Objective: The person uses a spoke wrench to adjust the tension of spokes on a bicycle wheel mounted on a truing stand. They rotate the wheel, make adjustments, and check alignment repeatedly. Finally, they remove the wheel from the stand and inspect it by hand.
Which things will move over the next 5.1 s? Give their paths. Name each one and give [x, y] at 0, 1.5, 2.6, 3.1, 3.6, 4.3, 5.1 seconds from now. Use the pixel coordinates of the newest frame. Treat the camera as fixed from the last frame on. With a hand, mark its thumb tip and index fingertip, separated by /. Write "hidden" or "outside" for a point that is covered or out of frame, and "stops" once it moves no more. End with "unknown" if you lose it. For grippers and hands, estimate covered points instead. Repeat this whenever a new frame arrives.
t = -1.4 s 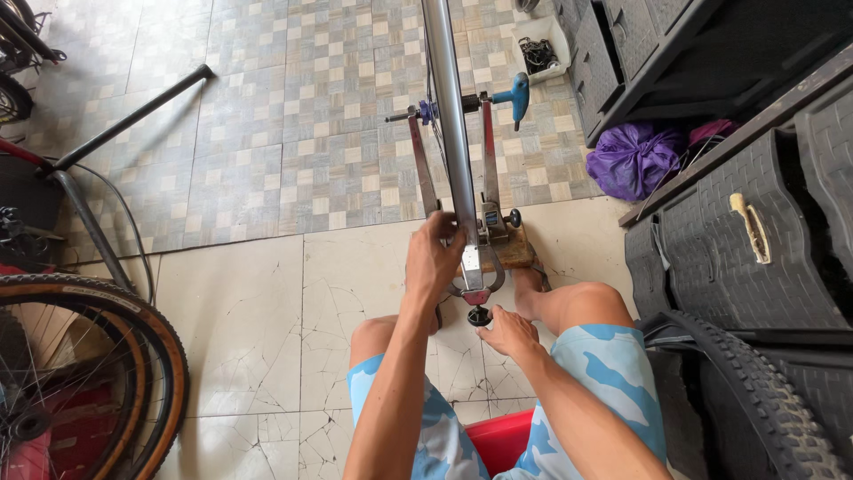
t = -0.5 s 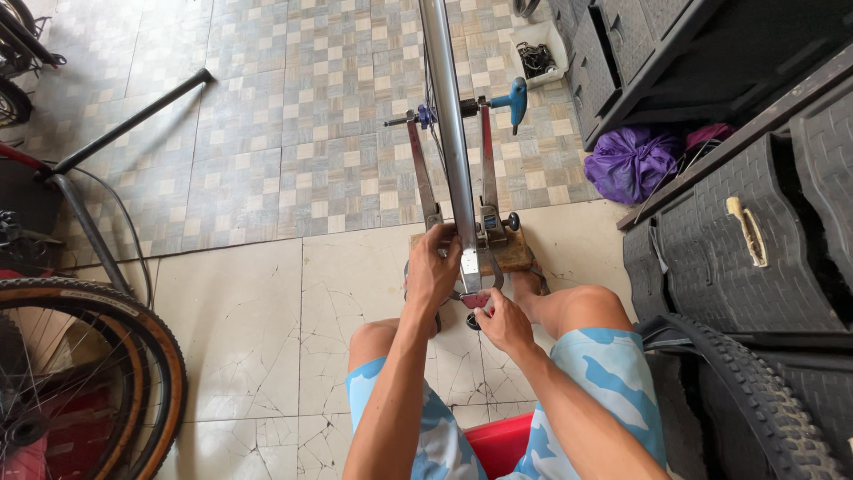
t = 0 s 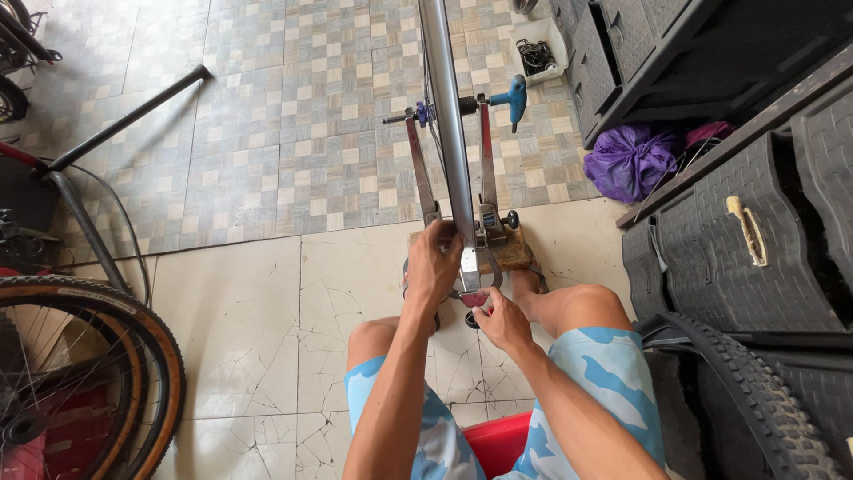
small red spoke wrench: hidden hidden hidden [500, 221] [480, 225] [474, 230] [475, 230]
left hand: [460, 233]/[456, 227] [453, 211]/[440, 195] [454, 248]/[454, 235] [446, 235]/[449, 235] [461, 224]/[461, 228] [471, 217]/[468, 230] [480, 222]/[469, 233]
right hand: [475, 311]/[482, 297] [473, 312]/[480, 298] [475, 310]/[485, 298] [503, 225]/[501, 216] [483, 228]/[487, 230] [478, 232]/[476, 238] [477, 237]/[472, 235]

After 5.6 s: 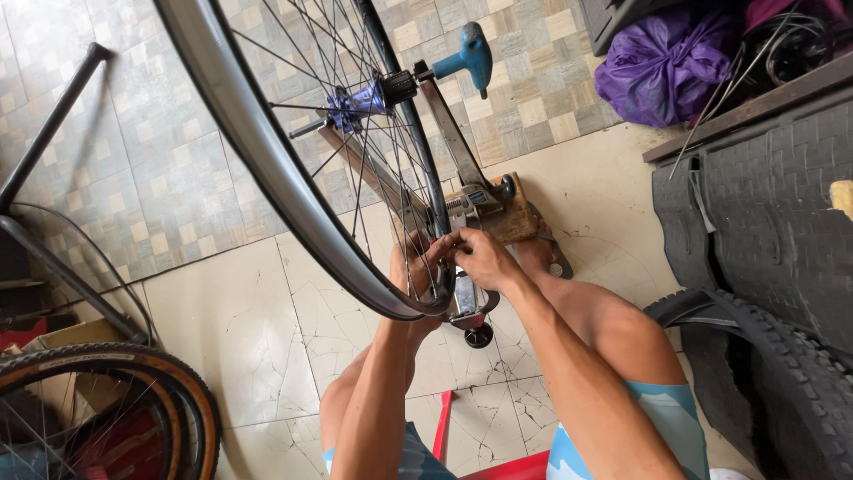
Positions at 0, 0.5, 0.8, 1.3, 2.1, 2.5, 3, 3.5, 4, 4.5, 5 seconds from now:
small red spoke wrench: [448, 243] [444, 239] [438, 245] [424, 251] [429, 238] [440, 244] [430, 252] [435, 256] [434, 251] [452, 234] [439, 243]
left hand: [448, 238]/[440, 248] [422, 246]/[420, 253] [424, 241]/[422, 248] [428, 251]/[425, 259] [414, 241]/[411, 249] [436, 238]/[431, 237] [424, 236]/[427, 230] [429, 242]/[430, 235] [418, 240]/[423, 233] [426, 243]/[420, 245] [426, 239]/[425, 236]
right hand: [450, 252]/[444, 248] [448, 247]/[453, 246] [443, 253]/[449, 250] [432, 266]/[436, 253] [438, 248]/[441, 245] [443, 258]/[447, 252] [431, 268]/[448, 248] [433, 266]/[445, 267] [432, 262]/[424, 264] [444, 244]/[454, 241] [432, 252]/[441, 253]

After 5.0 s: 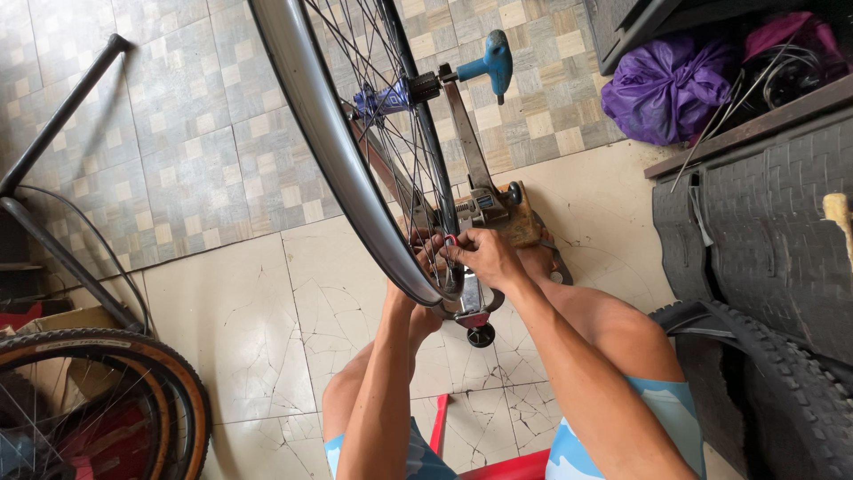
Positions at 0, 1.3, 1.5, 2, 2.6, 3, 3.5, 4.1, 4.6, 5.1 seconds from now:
bicycle wheel with silver rim and blue hub: [386, 99] [417, 92] [420, 92] [407, 97] [390, 97] [394, 96] [394, 101] [392, 98] [386, 97] [389, 103]
small red spoke wrench: [450, 241] [463, 228] [465, 225] [474, 223] [465, 230] [463, 235] [460, 242] stops
left hand: [438, 237]/[437, 235] [425, 230]/[426, 229] [432, 230]/[431, 216] [440, 233]/[442, 234] [427, 235]/[426, 252] [426, 238]/[432, 237] [448, 237]/[452, 234] [451, 245]/[449, 246] [450, 242]/[448, 244] [428, 238]/[428, 234]
right hand: [444, 249]/[452, 251] [459, 237]/[456, 228] [482, 233]/[479, 226] [477, 232]/[484, 228] [466, 239]/[472, 236] [455, 247]/[469, 244] [455, 254]/[466, 251] [453, 262]/[460, 253] [453, 261]/[459, 245] [437, 255]/[462, 248]

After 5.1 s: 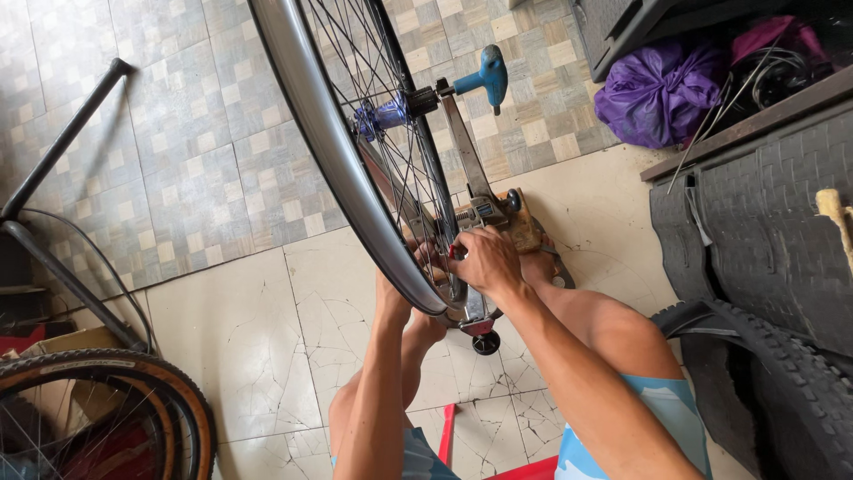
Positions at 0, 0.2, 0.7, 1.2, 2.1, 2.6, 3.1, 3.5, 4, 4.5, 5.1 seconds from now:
bicycle wheel with silver rim and blue hub: [384, 115] [382, 110] [383, 111] [381, 111] [379, 116] [378, 117] [370, 119] [371, 119] [377, 114] [380, 142] [420, 247]
small red spoke wrench: [452, 251] [450, 252] [450, 250] [447, 249] [447, 256] [449, 256] [478, 226] [493, 222] [524, 258] [557, 353] [614, 446]
metal truing stand with wooden base: [471, 221] [471, 221] [471, 221] [471, 221] [471, 221] [471, 221] [471, 221] [471, 221] [471, 221] [471, 221] [487, 238]
left hand: [426, 246]/[427, 242] [432, 245]/[427, 244] [434, 244]/[427, 244] [431, 245]/[425, 244] [431, 259]/[424, 262] [432, 258]/[430, 261] [431, 233]/[439, 227] [441, 233]/[443, 229] [432, 238]/[435, 247] [434, 267]/[365, 218] [497, 405]/[445, 386]
right hand: [436, 262]/[461, 255] [434, 263]/[458, 258] [442, 259]/[455, 262] [447, 262]/[437, 248] [446, 269]/[430, 253] [444, 270]/[440, 256] [464, 233]/[469, 222] [480, 227]/[484, 212] [513, 265]/[513, 242] [570, 334]/[553, 342] [621, 422]/[611, 439]

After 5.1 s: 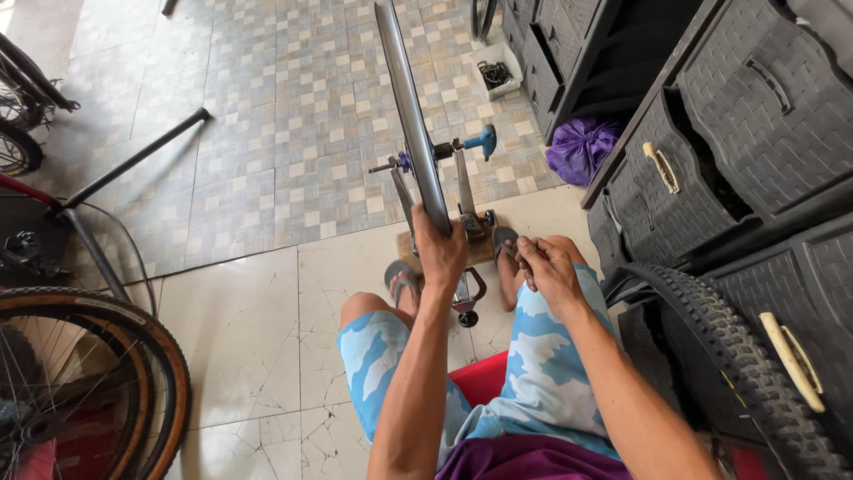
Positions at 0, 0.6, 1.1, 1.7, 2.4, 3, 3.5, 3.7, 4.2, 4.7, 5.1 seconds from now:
bicycle wheel with silver rim and blue hub: [420, 155] [405, 136] [419, 146] [419, 146] [419, 146] [419, 146] [424, 147] [420, 146] [411, 147] [419, 144] [419, 144]
small red spoke wrench: [521, 261] hidden hidden hidden hidden hidden hidden [484, 252] [510, 241] [504, 239] hidden
metal truing stand with wooden base: [461, 237] [436, 234] [447, 244] [448, 240] [441, 238] [436, 238] [445, 231] stops
left hand: [454, 219]/[426, 197] [431, 234]/[407, 213] [376, 231]/[390, 237] [376, 228]/[390, 234] [386, 237]/[398, 246] [395, 246]/[405, 258] [421, 227]/[435, 236] [421, 216]/[427, 233] [329, 173]/[351, 172] [409, 263]/[409, 270] [410, 279]/[407, 284]
right hand: [523, 238]/[521, 260] [459, 293]/[462, 290] [440, 312]/[462, 297] [453, 211]/[447, 228] [451, 255]/[447, 267] [451, 275]/[453, 278] [476, 254]/[479, 244] [485, 255]/[485, 246] [498, 240]/[494, 236] [493, 241]/[493, 235] [515, 275]/[515, 269]

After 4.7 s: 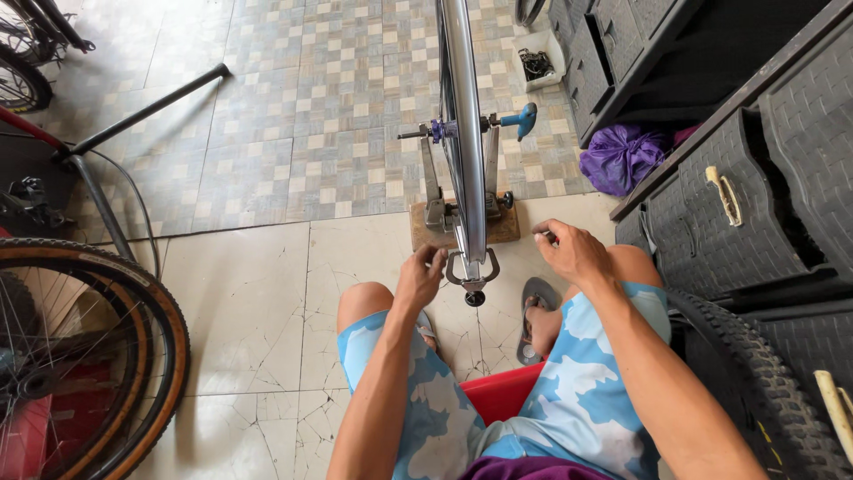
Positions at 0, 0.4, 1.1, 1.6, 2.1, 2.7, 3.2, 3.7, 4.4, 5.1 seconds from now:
left hand: [444, 250]/[442, 257] [442, 268]/[437, 271] [444, 271]/[438, 275] [445, 268]/[440, 271] [437, 257]/[436, 253] [440, 292]/[441, 289] [440, 294]/[439, 293] [447, 310]/[441, 311] [467, 279]/[468, 270] [451, 261]/[440, 236]
right hand: [537, 237]/[537, 231] [553, 275]/[552, 269] [535, 273]/[533, 269] [532, 267]/[531, 264] [512, 245]/[514, 255] [507, 242]/[501, 254] [488, 252]/[482, 258] [482, 264]/[481, 264] [513, 286]/[524, 282] [474, 321]/[484, 291]

